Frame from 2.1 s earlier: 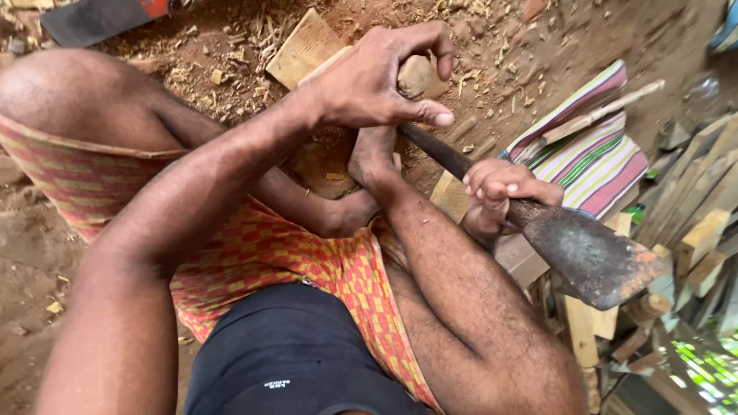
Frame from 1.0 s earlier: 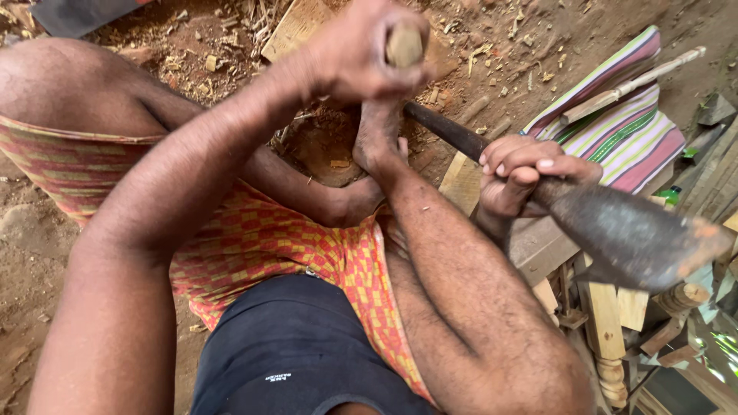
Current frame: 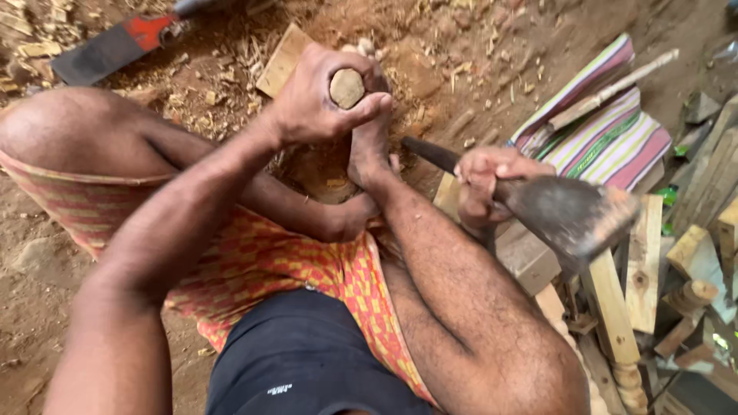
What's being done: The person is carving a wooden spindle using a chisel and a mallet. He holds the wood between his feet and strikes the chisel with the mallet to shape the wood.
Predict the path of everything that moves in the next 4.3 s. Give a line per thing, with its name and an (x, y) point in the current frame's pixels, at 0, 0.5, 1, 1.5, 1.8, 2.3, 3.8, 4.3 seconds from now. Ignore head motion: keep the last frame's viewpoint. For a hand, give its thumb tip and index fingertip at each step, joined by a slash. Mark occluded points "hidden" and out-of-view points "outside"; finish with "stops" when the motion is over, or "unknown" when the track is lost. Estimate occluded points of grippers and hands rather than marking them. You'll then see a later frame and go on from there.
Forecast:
narrow chisel with wooden handle: (346, 89) (354, 91) (370, 111) (367, 108) (365, 106) (370, 101) (387, 97) (391, 83)
iron-headed adze mallet with dark handle: (533, 202) (560, 208) (565, 204) (442, 119) (682, 231) (522, 179) (534, 210) (606, 204)
left hand: (378, 100)/(363, 90) (388, 109)/(370, 92) (395, 123)/(381, 104) (372, 120)/(378, 103) (385, 113)/(376, 102) (370, 138)/(383, 131) (414, 112)/(389, 93) (416, 100)/(397, 87)
right hand: (372, 82)/(356, 80) (383, 93)/(351, 93) (374, 96)/(347, 96) (385, 101)/(363, 87) (711, 267)/outside (340, 109)/(349, 79) (349, 114)/(355, 85) (347, 112)/(354, 81)

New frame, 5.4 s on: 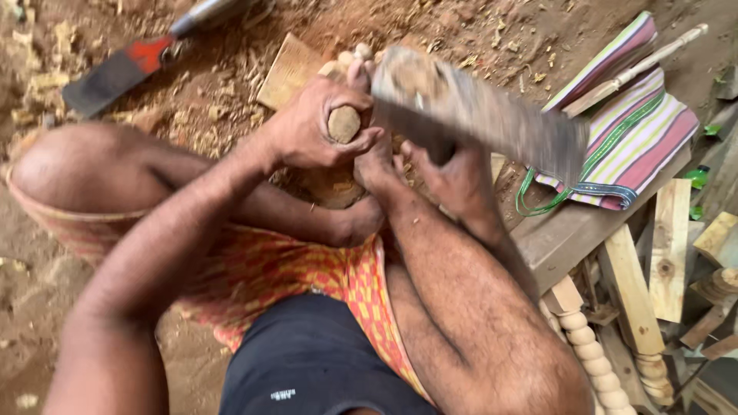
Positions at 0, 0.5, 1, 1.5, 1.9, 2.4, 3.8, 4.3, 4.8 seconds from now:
narrow chisel with wooden handle: (344, 123) (387, 34) (323, 74) (190, 94) (215, 110) (311, 94) (349, 88) (341, 73) (352, 90)
iron-headed adze mallet with dark handle: (455, 110) (510, 182) (490, 210) (497, 215) (506, 216) (510, 210) (544, 205) (541, 198) (482, 110)
left hand: (405, 105)/(395, 95) (413, 24)/(400, 41) (373, 52)/(368, 51) (293, 83)/(281, 73) (305, 107)/(299, 79) (347, 114)/(322, 91) (383, 97)/(364, 91) (376, 95)/(361, 83) (372, 111)/(368, 94)
right hand: (351, 112)/(358, 78) (352, 106)/(360, 71) (351, 93)/(352, 62) (349, 93)/(344, 59) (350, 97)/(347, 64) (344, 105)/(346, 64) (490, 177)/(518, 171) (401, 139)/(420, 142) (328, 121)/(345, 119)

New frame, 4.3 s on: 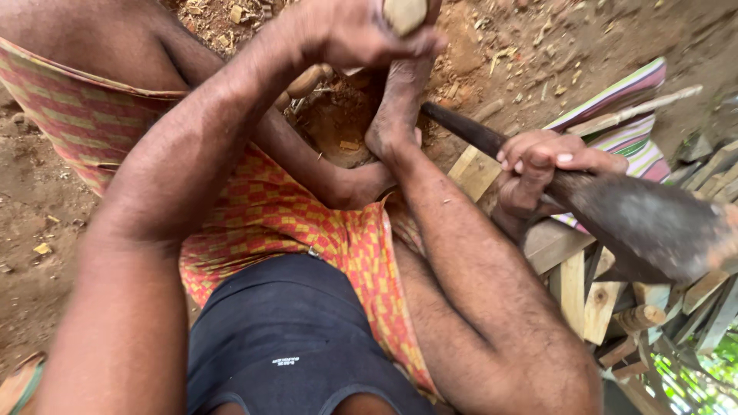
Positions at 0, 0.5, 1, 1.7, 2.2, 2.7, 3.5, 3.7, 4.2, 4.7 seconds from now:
narrow chisel with wooden handle: (402, 16) (413, 38) (403, 60) (422, 32) (423, 28) (440, 59) (415, 83) (392, 68) (332, 27) outside
iron-headed adze mallet with dark handle: (594, 199) (531, 102) (500, 99) (587, 210) (588, 210) (594, 211) (659, 213) (464, 112) (538, 165) (523, 154)
left hand: (435, 52)/(419, 35) (428, 68)/(428, 49) (422, 85)/(441, 55) (456, 62)/(433, 39) (456, 61)/(426, 39) (456, 88)/(438, 68) (434, 100)/(421, 84) (419, 100)/(421, 78) (408, 111)/(421, 100) (370, 26)/outside
right hand: (460, 105)/(474, 115) (363, 70)/(382, 73) (368, 69)/(384, 68) (376, 60)/(386, 55) (376, 60)/(383, 49) (380, 63)/(384, 46) (393, 67)/(395, 41) (397, 72)/(399, 44) (405, 49)/(406, 18) (400, 39)/outside

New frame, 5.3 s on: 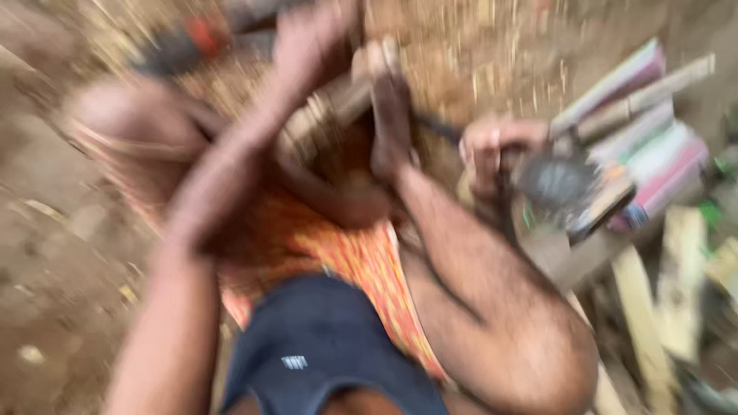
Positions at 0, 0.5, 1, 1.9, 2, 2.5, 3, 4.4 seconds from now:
narrow chisel with wooden handle: (311, 29) (392, 81) (403, 88) (425, 96) (419, 87) (393, 102) (368, 120) (235, 81)
iron-headed adze mallet with dark handle: (548, 179) (562, 210) (564, 207) (579, 192) (614, 190) (585, 152) (457, 108) (495, 225)
left hand: (366, 55)/(364, 30) (433, 107)/(406, 89) (437, 117)/(406, 94) (435, 101)/(424, 93) (430, 104)/(420, 97) (416, 113)/(405, 102) (399, 107)/(398, 112) (327, 87)/(318, 65)
right hand: (369, 89)/(376, 64) (368, 105)/(381, 97) (513, 175)/(531, 170) (540, 177)/(556, 158) (580, 170)/(598, 155) (468, 143)/(476, 122) (433, 147)/(444, 132) (372, 79)/(362, 63)

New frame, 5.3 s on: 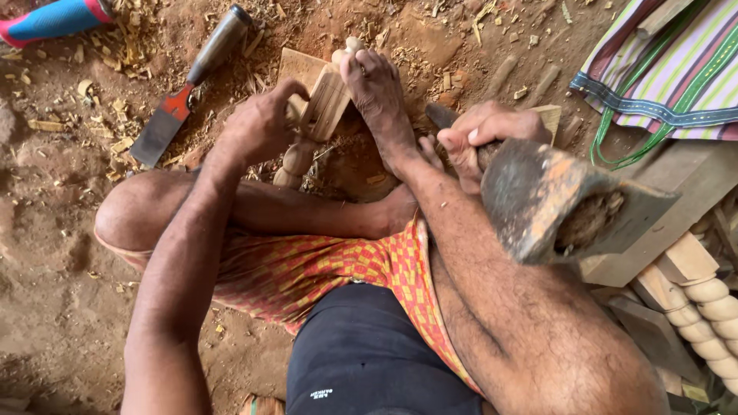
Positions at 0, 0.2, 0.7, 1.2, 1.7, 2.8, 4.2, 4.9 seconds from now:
narrow chisel with wooden handle: (288, 119) (214, 124) (286, 101) (297, 114) (316, 118) (322, 83) (331, 140) (328, 133)
iron-headed adze mallet with dark handle: (530, 190) (529, 191) (541, 183) (597, 177) (600, 173) (475, 152) (519, 191) (404, 104)
left hand: (301, 124)/(303, 97) (298, 128)/(296, 99) (334, 112)/(307, 101) (344, 115)/(320, 120) (359, 129)/(338, 127) (348, 118)/(344, 101) (356, 149)/(345, 135) (355, 134)/(357, 99)
right hand: (348, 75)/(331, 46) (352, 79)/(334, 54) (357, 86)/(335, 57) (354, 94)/(347, 49) (348, 105)/(355, 55) (386, 101)/(376, 59) (367, 118)/(379, 71) (397, 131)/(401, 93)

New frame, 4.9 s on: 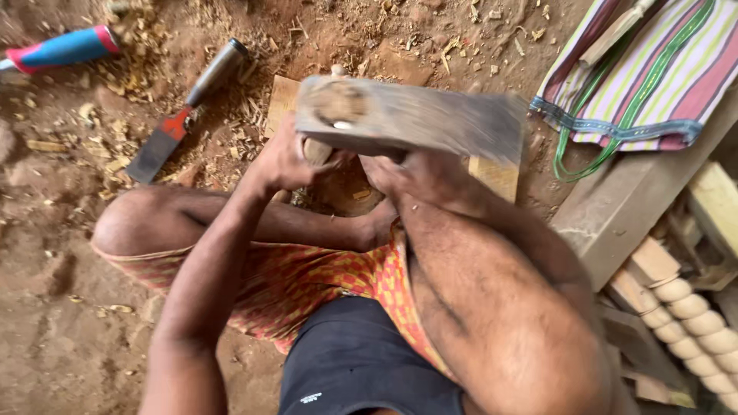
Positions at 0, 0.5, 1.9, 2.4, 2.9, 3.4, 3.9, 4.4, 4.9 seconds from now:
narrow chisel with wooden handle: (317, 150) (337, 101) (335, 46) (220, 157) (281, 108) (299, 121) (324, 148) (306, 163) (286, 179)
iron-headed adze mallet with dark handle: (386, 121) (384, 76) (541, 168) (540, 169) (548, 175) (582, 175) (474, 163) (374, 131) (520, 136)
left hand: (342, 150)/(343, 119) (362, 100)/(358, 92) (336, 66)/(337, 54) (285, 116)/(284, 105) (317, 106)/(297, 100) (337, 126)/(316, 131) (343, 166)/(341, 152) (349, 145)/(346, 107) (290, 189)/(289, 189)
right hand: (381, 144)/(383, 111) (398, 128)/(400, 107) (334, 119)/(326, 90) (336, 119)/(321, 89) (334, 107)/(326, 86) (323, 117)/(332, 78) (339, 132)/(352, 79) (349, 126)/(362, 99) (334, 93)/(332, 89)

